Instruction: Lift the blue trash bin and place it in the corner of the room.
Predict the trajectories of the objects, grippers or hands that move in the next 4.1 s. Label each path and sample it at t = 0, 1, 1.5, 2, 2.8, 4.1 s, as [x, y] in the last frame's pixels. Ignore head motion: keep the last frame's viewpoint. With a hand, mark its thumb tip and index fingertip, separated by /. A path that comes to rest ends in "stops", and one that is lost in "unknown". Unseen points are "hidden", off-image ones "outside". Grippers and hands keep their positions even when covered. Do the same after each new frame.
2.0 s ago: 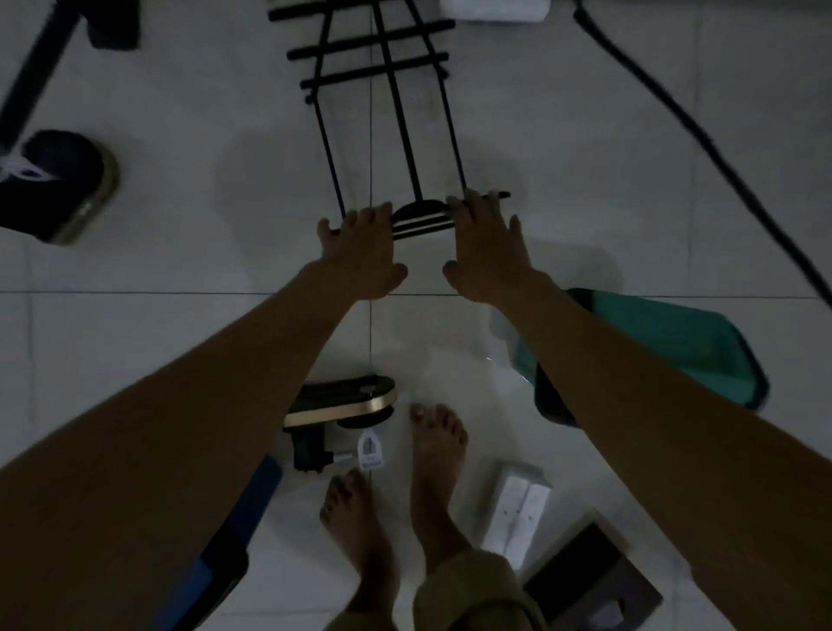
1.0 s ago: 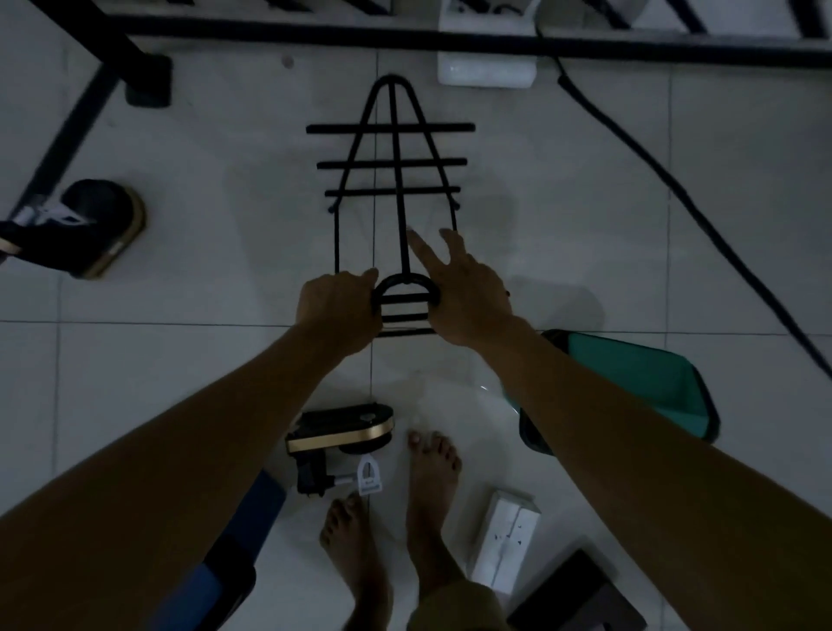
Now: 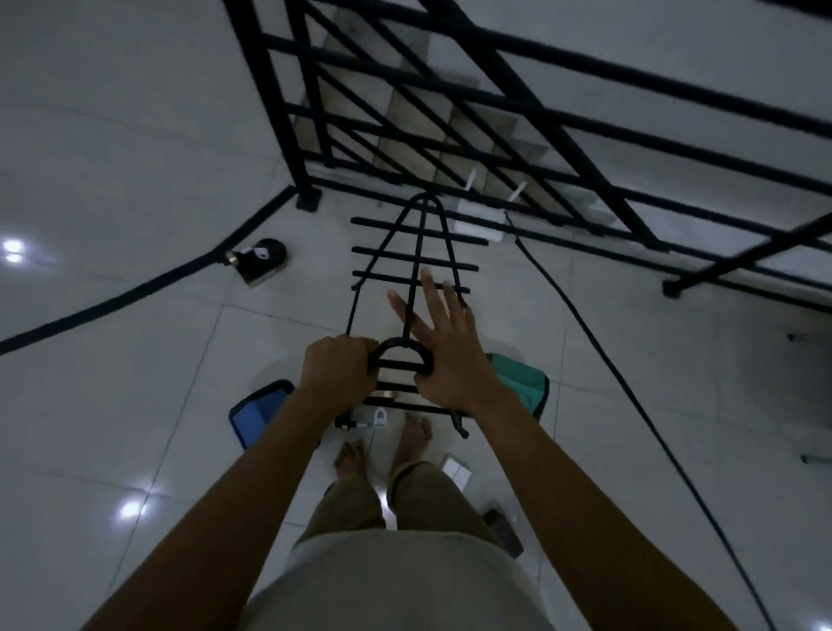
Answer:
black wire rack: [411, 306] outside outside outside hidden hidden
left hand: [371, 358]/[372, 351] outside outside outside unknown
right hand: [422, 371]/[398, 289] outside outside unknown

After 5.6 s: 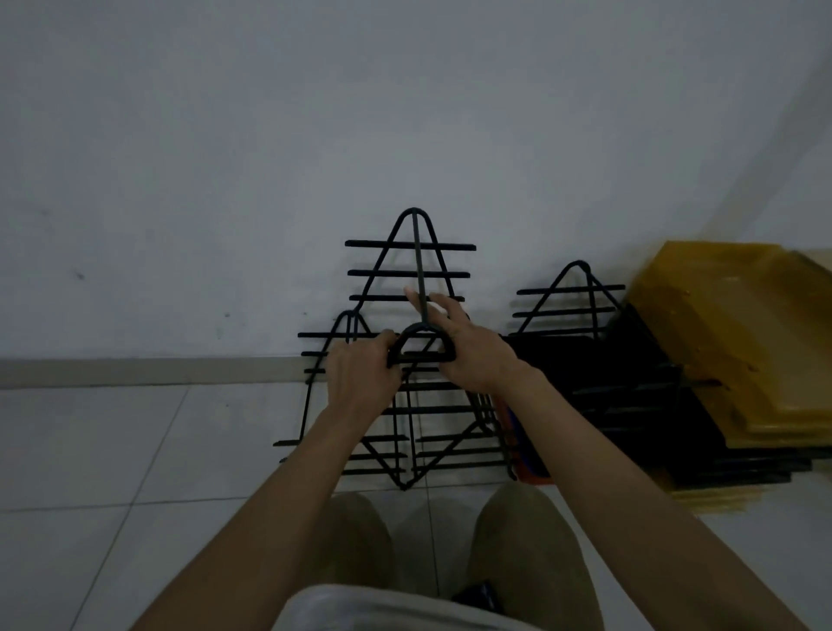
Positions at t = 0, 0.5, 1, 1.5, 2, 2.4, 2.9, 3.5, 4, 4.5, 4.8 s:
black wire rack: [416, 310] [424, 308] [425, 311] [427, 318] [422, 317] [415, 305] [410, 305] [417, 290] [415, 301] [416, 302] [406, 306]
left hand: [383, 366]/[392, 361] [401, 358]/[404, 348] [410, 349]/[405, 340] [412, 363]/[405, 343] [408, 359]/[387, 366] [406, 354]/[389, 364] [404, 354]/[389, 362] [408, 337]/[393, 347] [409, 337]/[393, 346] [411, 347]/[397, 317] [406, 359]/[391, 315]
right hand: [444, 363]/[409, 289] [445, 355]/[427, 289] [451, 354]/[437, 339] [438, 370]/[454, 328] [433, 370]/[424, 351] [431, 353]/[434, 346] [429, 349]/[433, 345] [435, 337]/[440, 333] [441, 338]/[446, 333] [430, 350]/[455, 293] [423, 356]/[460, 274]

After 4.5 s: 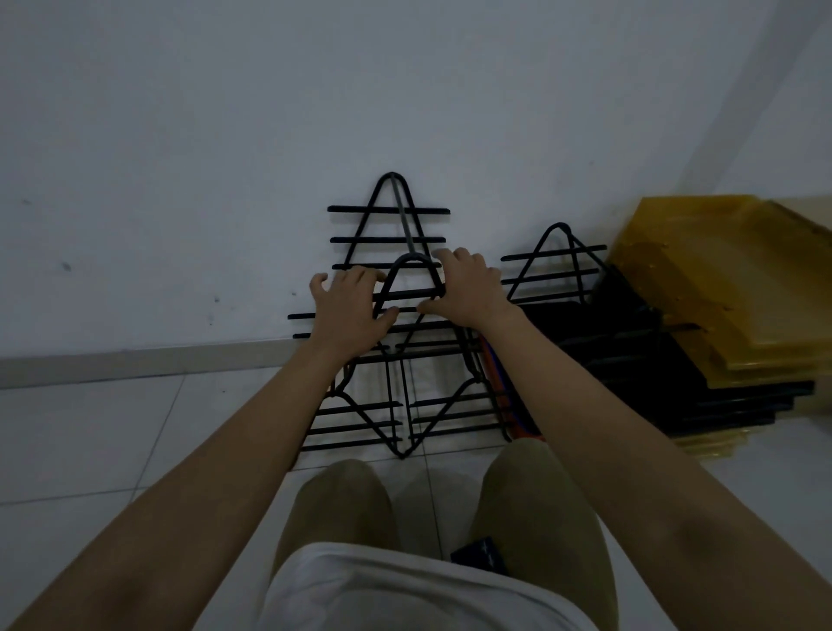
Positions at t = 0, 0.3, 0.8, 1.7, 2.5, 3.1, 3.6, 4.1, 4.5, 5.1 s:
left hand: [396, 307]/[380, 279] [391, 317]/[373, 276] [397, 241]/[370, 194] unknown
right hand: [415, 309]/[436, 254] [407, 313]/[438, 230] [405, 238]/[428, 178] unknown

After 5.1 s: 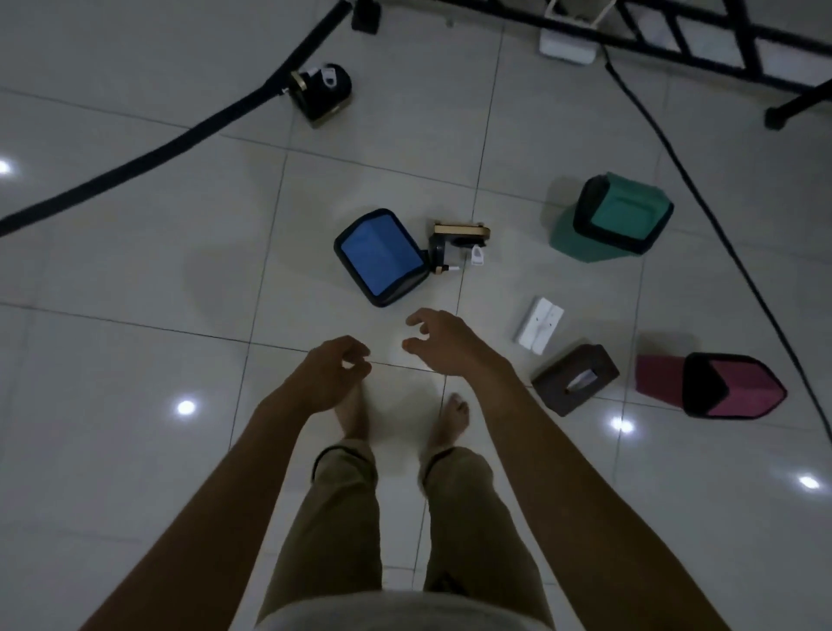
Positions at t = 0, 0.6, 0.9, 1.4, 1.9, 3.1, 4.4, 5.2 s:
blue trash bin: [382, 256] [382, 256] [377, 257] [375, 258] [380, 260] [242, 392] outside outside
left hand: [367, 365]/[368, 355] [394, 313]/[373, 293] [394, 307]/[372, 282] [390, 297]/[351, 263] [383, 307]/[343, 251] [320, 504]/[146, 472] outside outside
right hand: [402, 342]/[409, 322] [408, 292]/[424, 253] [395, 308]/[414, 268] [390, 281]/[410, 242] [382, 308]/[400, 253] [310, 499]/[268, 375] outside outside

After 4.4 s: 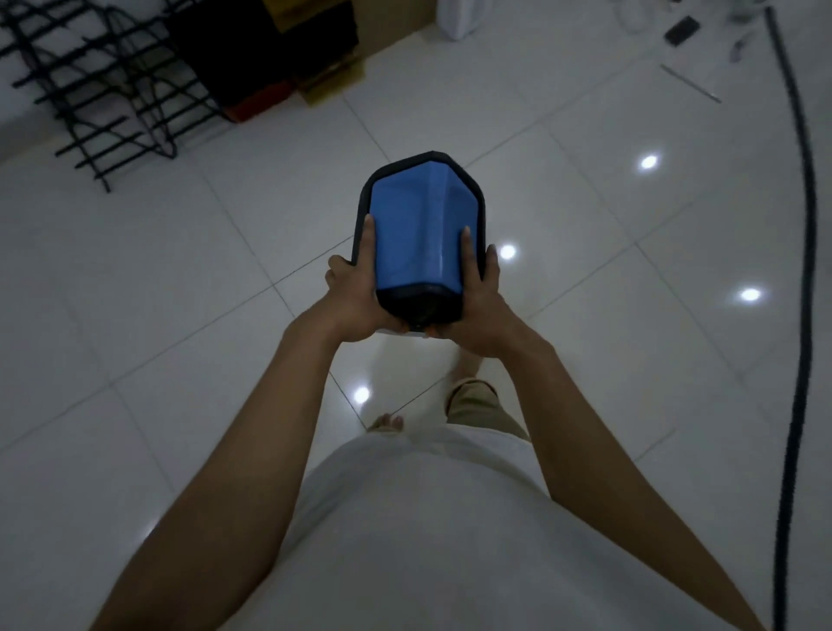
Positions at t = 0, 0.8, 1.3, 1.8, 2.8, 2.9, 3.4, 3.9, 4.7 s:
blue trash bin: [420, 237] [387, 3] outside outside [428, 12] [432, 9] [432, 1] stops
left hand: [417, 320]/[364, 212] [430, 56]/outside outside outside [446, 30]/[413, 4] [446, 31]/[419, 0] [443, 24]/outside [450, 34]/outside outside
right hand: [422, 323]/[474, 228] [435, 60]/outside outside outside [453, 23]/outside [457, 20]/outside [457, 14]/outside [460, 7]/outside outside

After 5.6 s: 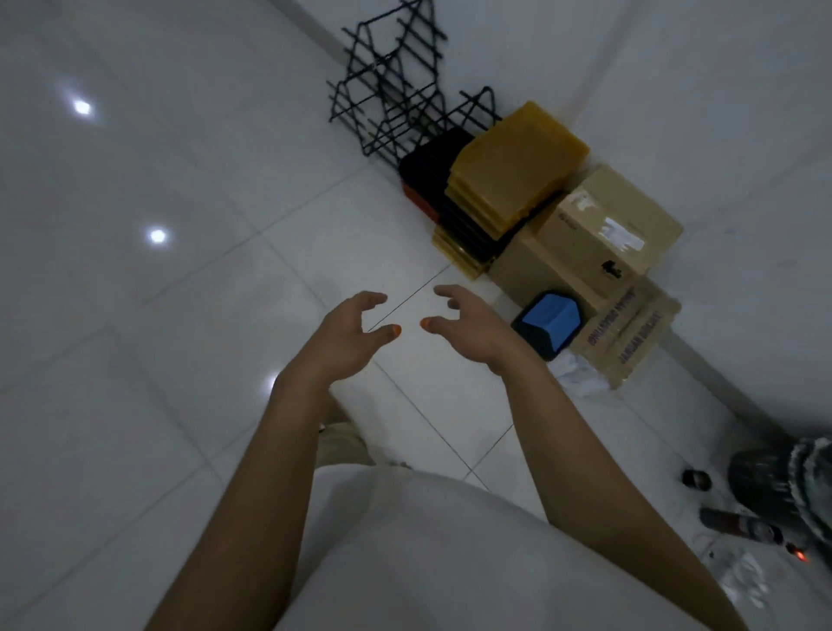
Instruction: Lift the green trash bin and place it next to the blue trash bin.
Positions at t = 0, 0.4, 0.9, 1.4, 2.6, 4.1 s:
left hand: [399, 326]/[387, 293] [253, 448]/[227, 409] outside outside outside outside
right hand: [422, 318]/[436, 284] [303, 417]/[313, 365] outside outside outside outside

